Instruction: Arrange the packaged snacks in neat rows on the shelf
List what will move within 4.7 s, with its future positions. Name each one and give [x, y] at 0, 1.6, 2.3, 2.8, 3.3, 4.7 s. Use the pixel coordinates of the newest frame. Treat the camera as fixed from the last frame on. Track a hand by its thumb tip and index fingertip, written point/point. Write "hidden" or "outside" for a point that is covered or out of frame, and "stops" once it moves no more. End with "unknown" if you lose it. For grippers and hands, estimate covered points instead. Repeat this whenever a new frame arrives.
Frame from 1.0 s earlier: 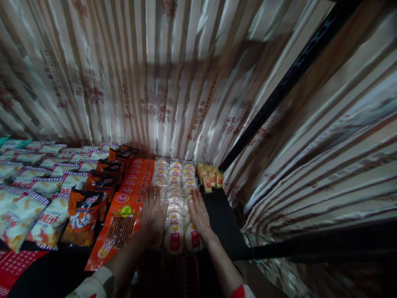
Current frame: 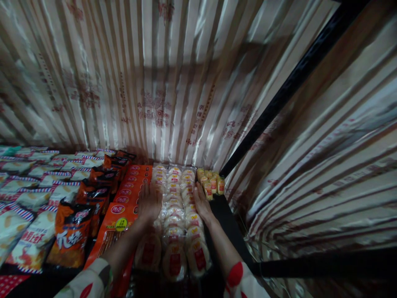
right hand: [194, 188]/[195, 183] [198, 179]/[197, 176] [210, 241]/[213, 229] [198, 262]/[203, 240] [200, 257]/[204, 242] [196, 254]/[205, 237]

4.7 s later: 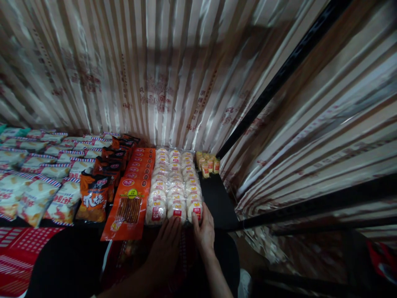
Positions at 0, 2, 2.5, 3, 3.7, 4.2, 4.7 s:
right hand: [195, 214]/[202, 204] [172, 152]/[166, 151] [170, 148]/[166, 146] [167, 147]/[164, 149] [168, 151]/[166, 153] stops

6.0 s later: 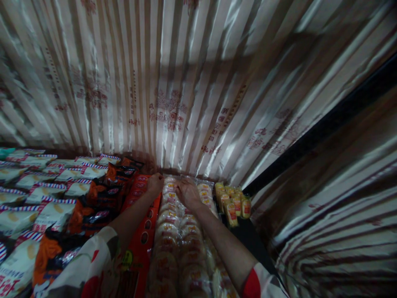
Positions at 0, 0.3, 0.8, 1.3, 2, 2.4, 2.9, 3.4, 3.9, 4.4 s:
left hand: [161, 180]/[164, 180] [161, 180]/[163, 180] [162, 183]/[159, 180] [161, 185]/[163, 183] [160, 187]/[163, 185] [160, 188]/[162, 184] [163, 195]/[164, 196] [164, 198]/[167, 201] [169, 198]/[167, 199] [163, 194]/[163, 195]
right hand: [176, 188]/[175, 189] [175, 186]/[175, 188] [175, 185]/[175, 188] [178, 193]/[176, 195] [177, 198]/[177, 200] [180, 195]/[177, 199] [180, 194]/[178, 198] [180, 194]/[178, 198] [182, 194]/[177, 197] [178, 197]/[175, 199]

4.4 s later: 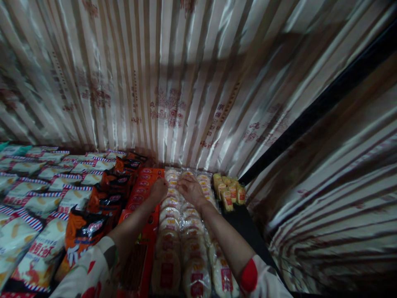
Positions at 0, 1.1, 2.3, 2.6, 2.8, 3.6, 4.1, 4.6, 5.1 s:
left hand: [167, 184]/[167, 185] [167, 193]/[169, 195] [161, 190]/[161, 188] [163, 196]/[164, 198] [163, 201]/[165, 202] [163, 198]/[165, 200] [162, 212]/[163, 212] [160, 215]/[164, 214] [161, 217]/[165, 216]
right hand: [179, 186]/[177, 188] [181, 186]/[178, 186] [180, 191]/[177, 192] [181, 192]/[177, 192] [181, 191]/[177, 192] [180, 199]/[177, 200] stops

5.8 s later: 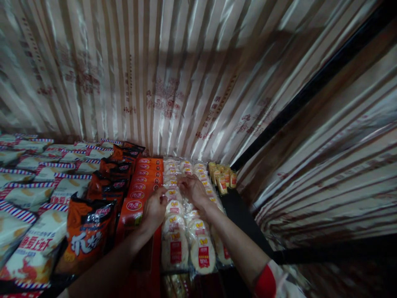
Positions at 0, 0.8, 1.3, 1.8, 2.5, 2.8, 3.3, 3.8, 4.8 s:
left hand: [163, 198]/[167, 192] [165, 198]/[168, 191] [164, 206]/[171, 199] [162, 212]/[167, 211] [165, 208]/[169, 213] [166, 205]/[170, 210] [165, 206]/[170, 204] [168, 217]/[172, 222] [167, 220]/[171, 227]
right hand: [181, 184]/[178, 187] [178, 193]/[175, 193] [179, 193]/[177, 196] [178, 192]/[176, 195] [178, 192]/[175, 193] [179, 199]/[175, 198] [179, 205]/[180, 207] [179, 212]/[176, 210] [180, 223]/[181, 225]

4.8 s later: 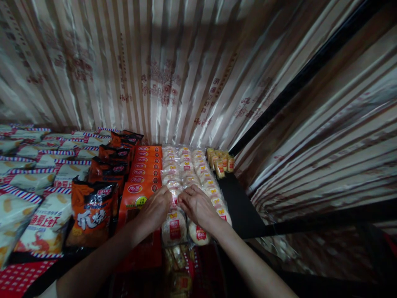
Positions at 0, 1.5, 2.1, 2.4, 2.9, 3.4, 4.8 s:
clear-wrapped round rice cracker packet: [174, 228] [174, 222] [175, 217] [178, 219] [179, 216] [179, 218] hidden
left hand: [167, 200]/[171, 206] [172, 200]/[172, 205] [169, 202]/[172, 206] [175, 214]/[181, 212] [175, 212]/[180, 212] [174, 213]/[179, 215] [177, 145]/[179, 145]
right hand: [179, 203]/[181, 205] [180, 201]/[181, 204] [181, 196]/[181, 199] [181, 197]/[182, 200] [182, 196]/[181, 200] [191, 187]/[188, 186] [191, 146]/[190, 148]

